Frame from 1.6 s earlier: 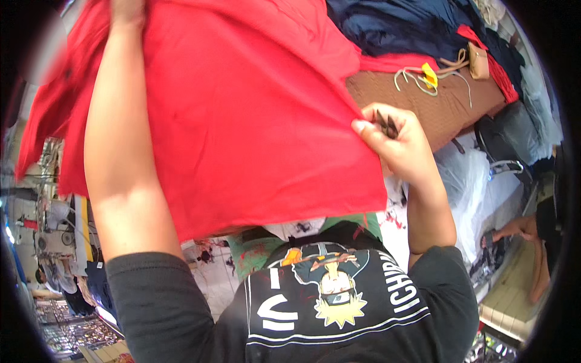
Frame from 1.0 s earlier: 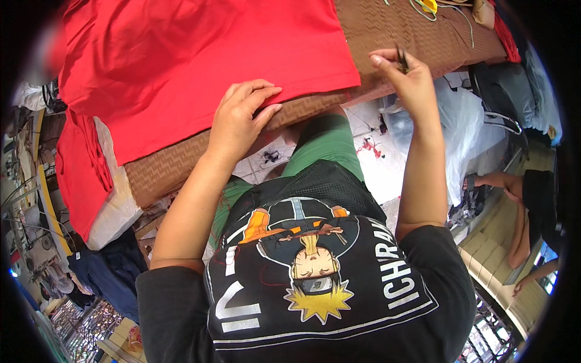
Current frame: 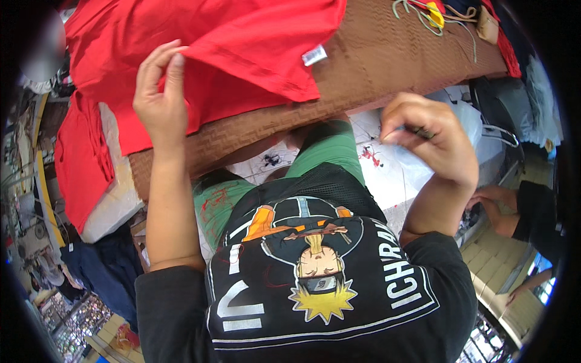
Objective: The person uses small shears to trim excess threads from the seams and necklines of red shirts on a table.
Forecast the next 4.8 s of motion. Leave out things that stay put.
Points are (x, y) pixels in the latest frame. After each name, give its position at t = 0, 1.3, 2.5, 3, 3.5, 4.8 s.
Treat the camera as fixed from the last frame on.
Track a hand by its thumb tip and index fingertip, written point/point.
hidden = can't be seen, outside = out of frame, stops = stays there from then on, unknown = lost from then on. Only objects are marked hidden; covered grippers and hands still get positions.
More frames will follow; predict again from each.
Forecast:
red t-shirt: (209, 54) (193, 77) (193, 80) (191, 79) (193, 80) (196, 80)
small black thread snips: (419, 132) (328, 101) (314, 85) (308, 90) (301, 89) (305, 87)
left hand: (184, 56)/(186, 48) (283, 124)/(279, 105) (279, 101)/(280, 85) (277, 92)/(276, 84) (273, 82)/(270, 78) (248, 122)/(244, 117)
right hand: (390, 141)/(387, 132) (315, 101)/(312, 90) (304, 97)/(301, 74) (303, 92)/(299, 85) (297, 93)/(295, 84) (301, 89)/(297, 79)

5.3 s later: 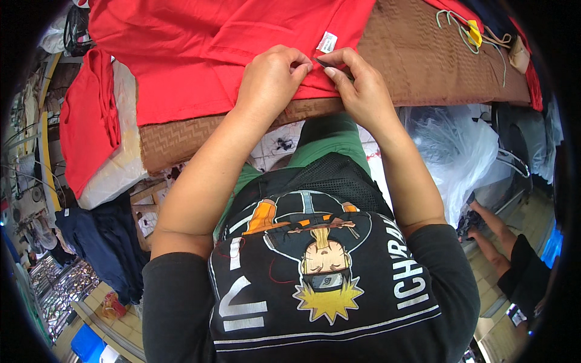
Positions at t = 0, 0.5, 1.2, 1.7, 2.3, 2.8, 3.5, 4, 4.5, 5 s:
red t-shirt: (227, 44) (223, 46) (226, 49) (227, 39) (238, 32) (231, 32) (222, 60) (220, 42) stops
small black thread snips: (332, 66) (318, 70) (325, 83) (348, 70) (393, 102) (384, 65) (361, 82) (378, 64) stops
left hand: (309, 67)/(301, 58) (300, 72)/(293, 70) (292, 92)/(288, 85) (269, 90)/(273, 91) (257, 56)/(260, 52) (275, 55)/(260, 46) (259, 144)/(258, 136) (325, 56)/(332, 38) (294, 86)/(291, 81) (342, 80)/(327, 70)
right hand: (329, 69)/(327, 60) (323, 74)/(319, 64) (328, 89)/(324, 77) (342, 79)/(343, 63) (368, 91)/(369, 91) (365, 56)/(365, 57) (344, 78)/(341, 69) (358, 65)/(363, 57) (358, 56)/(361, 58) (360, 57)/(361, 59)

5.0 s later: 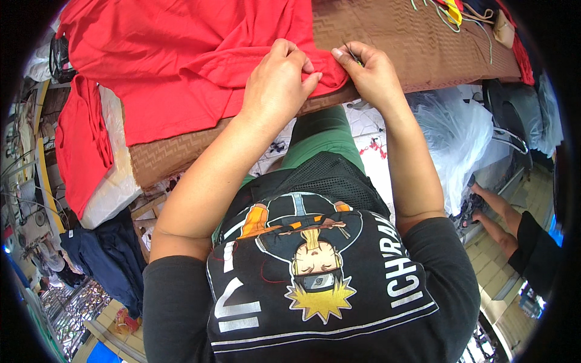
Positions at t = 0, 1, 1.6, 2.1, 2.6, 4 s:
red t-shirt: (195, 53) (195, 55) (191, 56) (189, 55) (183, 53) (197, 59)
small black thread snips: (353, 55) (334, 65) (328, 65) (314, 60) (313, 58) (323, 67)
left hand: (318, 76)/(302, 68) (296, 56)/(296, 49) (295, 48)/(289, 41) (294, 45)/(290, 38) (291, 46)/(290, 47) (286, 57)/(284, 56)
right hand: (334, 51)/(337, 53) (323, 67)/(324, 58) (318, 70)/(319, 58) (311, 64)/(311, 54) (310, 61)/(309, 51) (314, 70)/(313, 61)

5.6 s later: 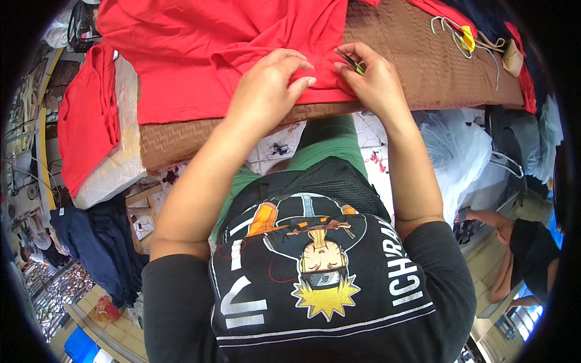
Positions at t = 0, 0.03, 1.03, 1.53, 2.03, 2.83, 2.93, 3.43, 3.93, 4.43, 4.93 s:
red t-shirt: (227, 47) (228, 47) (251, 32) (254, 39) (260, 67) (260, 67) (260, 67) (260, 67) (259, 65) (256, 70) (246, 69)
small black thread snips: (351, 63) (352, 63) (423, 75) (430, 52) (295, 74) (321, 61) (323, 62) (328, 75) (280, 95) (277, 100) (273, 77)
left hand: (307, 78)/(305, 67) (309, 78)/(306, 68) (256, 90)/(266, 68) (158, 132)/(157, 116) (200, 118)/(195, 104) (210, 188)/(209, 180) (231, 153)/(235, 140) (251, 129)/(248, 125) (256, 114)/(249, 103) (246, 101)/(243, 97) (195, 92)/(203, 86)
right hand: (337, 65)/(343, 51) (338, 67)/(344, 53) (408, 85)/(416, 64) (408, 45)/(397, 27) (295, 73)/(272, 59) (296, 59)/(290, 48) (301, 62)/(296, 53) (314, 77)/(309, 66) (279, 102)/(277, 89) (275, 107)/(272, 95) (268, 87)/(264, 72)

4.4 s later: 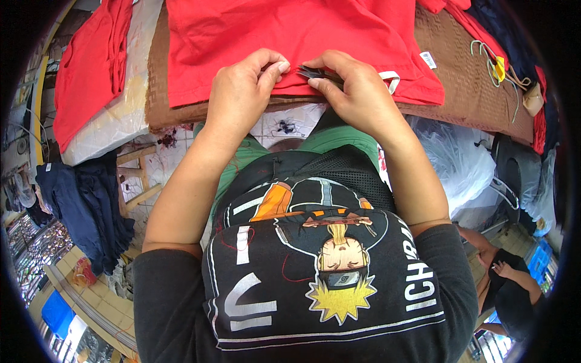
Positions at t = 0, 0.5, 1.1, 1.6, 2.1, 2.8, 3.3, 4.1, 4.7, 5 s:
red t-shirt: (295, 38) (290, 34) (294, 22) (285, 6) (285, 11) (282, 10) (276, 31) (291, 36) (290, 36) (296, 34)
small black thread snips: (318, 74) (318, 50) (322, 54) (263, 43) (267, 44) (251, 47) (313, 16) (300, 76) (289, 76) (324, 83)
left hand: (281, 67)/(277, 63) (227, 44)/(236, 41) (221, 49)/(223, 52) (225, 59)/(223, 45) (226, 55)/(224, 55) (226, 52)/(226, 51) (131, 84)/(142, 113) (265, 91)/(262, 83) (262, 99)/(262, 95) (219, 89)/(225, 79)
right hand: (314, 81)/(312, 67) (310, 58)/(309, 42) (308, 61)/(310, 43) (258, 50)/(255, 39) (259, 49)/(256, 40) (253, 51)/(247, 42) (304, 24)/(300, 8) (300, 83)/(297, 72) (295, 83)/(292, 70) (322, 86)/(314, 65)

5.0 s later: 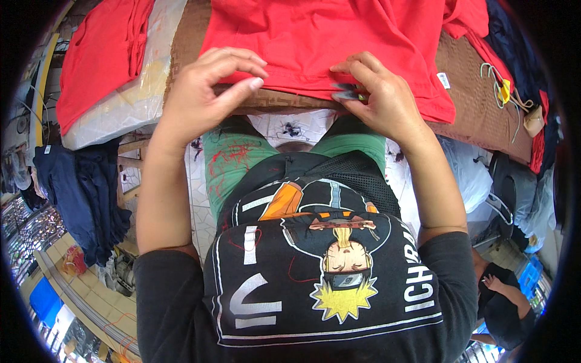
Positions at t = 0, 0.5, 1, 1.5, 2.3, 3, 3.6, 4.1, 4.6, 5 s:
red t-shirt: (327, 41) (325, 38) (327, 35) (328, 33) (329, 27) (329, 26) (314, 25) (320, 12) (317, 18) (325, 18)
small black thread snips: (350, 93) (406, 77) (386, 44) (356, 51) (320, 48) (312, 54) (336, 28) (337, 55) (407, 53) (344, 48)
left hand: (250, 85)/(257, 75) (245, 76)/(253, 56) (248, 44)/(241, 31) (313, 63)/(316, 51) (284, 47)/(282, 40) (287, 35)/(282, 35) (64, 54)/(123, 72) (200, 36)/(200, 27) (213, 51)/(223, 48) (255, 51)/(261, 44)
right hand: (347, 94)/(343, 74) (386, 78)/(384, 66) (366, 49)/(381, 38) (338, 51)/(346, 39) (317, 52)/(317, 44) (311, 58)/(312, 49) (333, 38)/(335, 25) (322, 60)/(334, 32) (375, 45)/(385, 51) (325, 47)/(324, 28)

